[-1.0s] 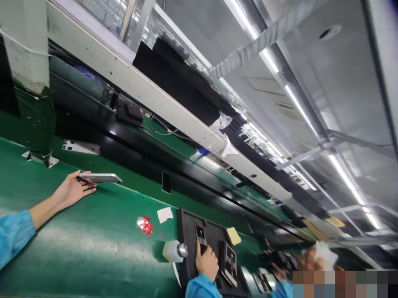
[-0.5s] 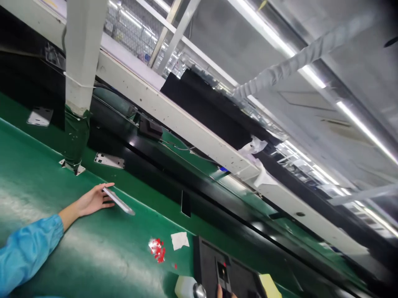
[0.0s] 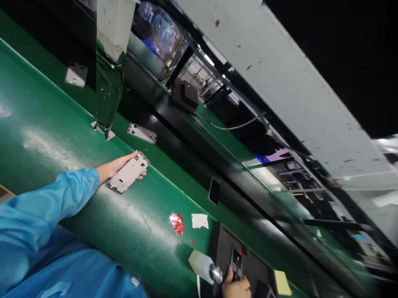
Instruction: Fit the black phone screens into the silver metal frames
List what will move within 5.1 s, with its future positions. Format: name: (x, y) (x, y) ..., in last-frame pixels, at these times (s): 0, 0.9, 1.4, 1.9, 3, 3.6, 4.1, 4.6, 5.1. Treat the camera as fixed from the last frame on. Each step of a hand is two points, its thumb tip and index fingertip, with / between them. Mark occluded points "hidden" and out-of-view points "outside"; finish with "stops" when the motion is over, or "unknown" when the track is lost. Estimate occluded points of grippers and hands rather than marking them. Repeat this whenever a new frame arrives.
silver metal phone frame: (128, 172) (129, 167) (132, 168) (130, 187) (157, 214) (149, 206) (164, 230) (172, 201) (175, 186)
black phone screen: hidden (241, 269) (242, 275) (269, 291) (172, 201) (174, 185) (197, 219) (208, 238) (181, 223)
left hand: (139, 153)/(145, 166) (139, 151)/(146, 170) (143, 154)/(151, 169) (137, 161)/(152, 178) (157, 220)/(165, 199) (166, 178)/(170, 181) (183, 184)/(196, 202) (176, 160)/(196, 185) (182, 147)/(189, 146)

